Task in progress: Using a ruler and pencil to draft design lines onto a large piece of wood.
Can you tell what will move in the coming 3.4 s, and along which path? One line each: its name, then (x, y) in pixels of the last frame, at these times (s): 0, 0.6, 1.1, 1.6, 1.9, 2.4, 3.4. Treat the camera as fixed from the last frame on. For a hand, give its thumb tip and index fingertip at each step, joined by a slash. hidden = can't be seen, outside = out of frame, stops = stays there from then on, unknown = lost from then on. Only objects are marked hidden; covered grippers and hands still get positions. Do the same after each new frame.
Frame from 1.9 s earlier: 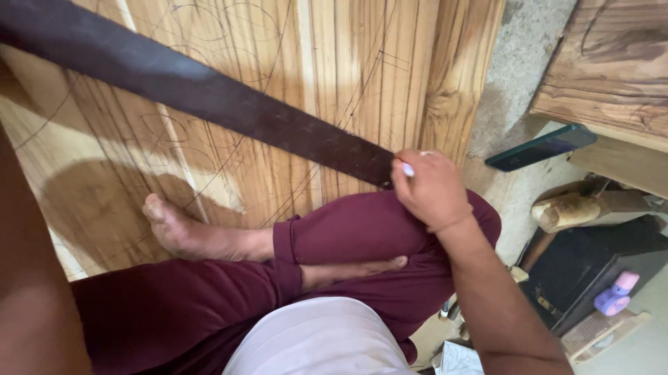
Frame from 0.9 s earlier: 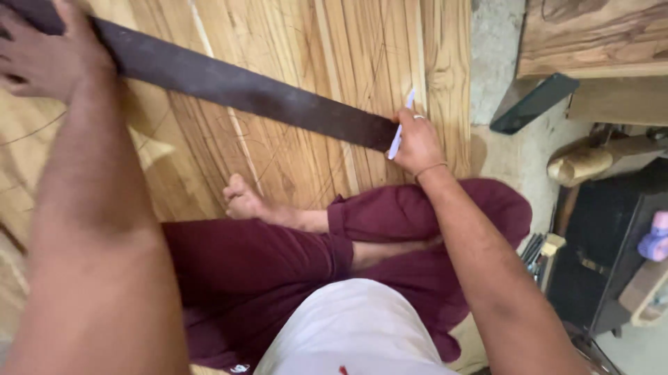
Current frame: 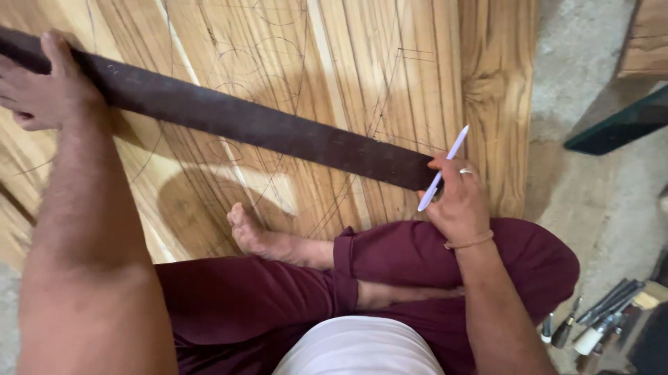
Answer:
long dark brown ruler: (204, 109) (261, 101) (251, 105) (251, 106) (246, 108) (243, 113) (235, 120)
lavender pen: (444, 169) hidden hidden (485, 153) (481, 155) (476, 165) (475, 155)
left hand: (59, 37)/outside (105, 46)/(40, 68) (105, 49)/(48, 59) (113, 53)/(59, 62) (106, 54)/(54, 65) (106, 57)/(55, 65) (77, 58)/(77, 80)

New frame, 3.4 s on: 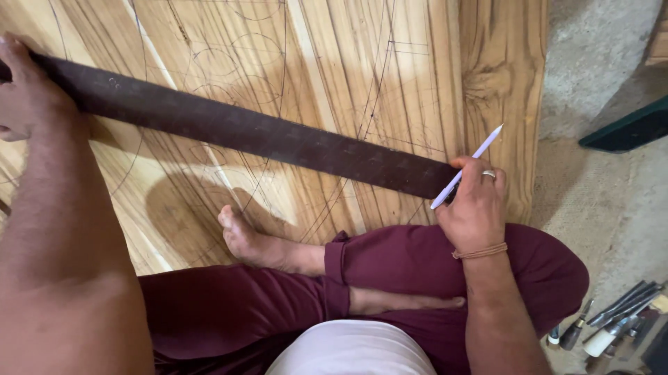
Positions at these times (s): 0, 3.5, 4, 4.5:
long dark brown ruler: (204, 120) hidden hidden (227, 104)
lavender pen: (467, 167) (447, 161) (416, 146) (534, 246)
right hand: (440, 194)/(456, 161) (433, 147)/(440, 149) (393, 140)/(394, 137) (520, 234)/(525, 218)

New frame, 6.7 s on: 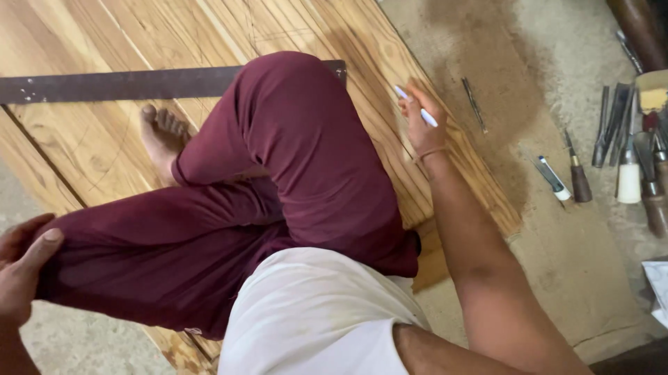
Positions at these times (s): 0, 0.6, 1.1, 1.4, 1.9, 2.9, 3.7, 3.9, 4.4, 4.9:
lavender pen: (416, 106) (354, 23) (350, 0) (350, 8) (373, 38) (389, 63) (369, 37) (376, 49) (381, 39) (399, 85)
left hand: (58, 230)/(52, 220) (110, 251)/(85, 262) (116, 262)/(99, 274) (120, 262)/(109, 272) (122, 262)/(111, 274) (118, 267)/(106, 274) (122, 264)/(110, 272) (122, 261)/(114, 270) (124, 263)/(123, 277) (122, 254)/(124, 270)
right hand: (409, 97)/(405, 90) (337, 30)/(339, 27) (335, 7)/(334, 8) (335, 17)/(334, 18) (357, 45)/(356, 46) (371, 69)/(370, 70) (352, 47)/(350, 46) (358, 55)/(355, 54) (361, 46)/(359, 43) (380, 82)/(378, 78)

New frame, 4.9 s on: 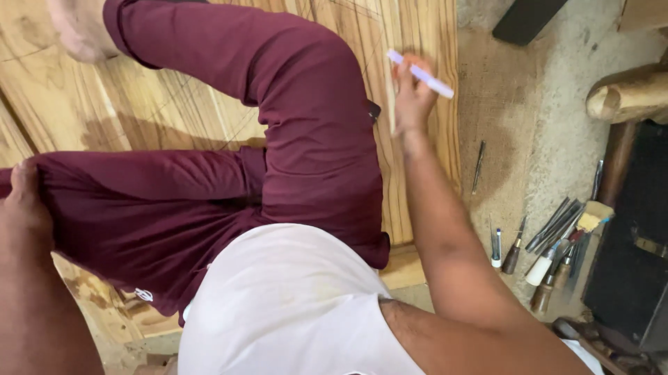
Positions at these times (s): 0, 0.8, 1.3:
lavender pen: (421, 74) (424, 35) (429, 20)
left hand: (25, 163)/(24, 180) (34, 169)/(48, 162) unknown
right hand: (404, 62)/(403, 56) (402, 33)/(403, 28) (407, 19)/(405, 16)

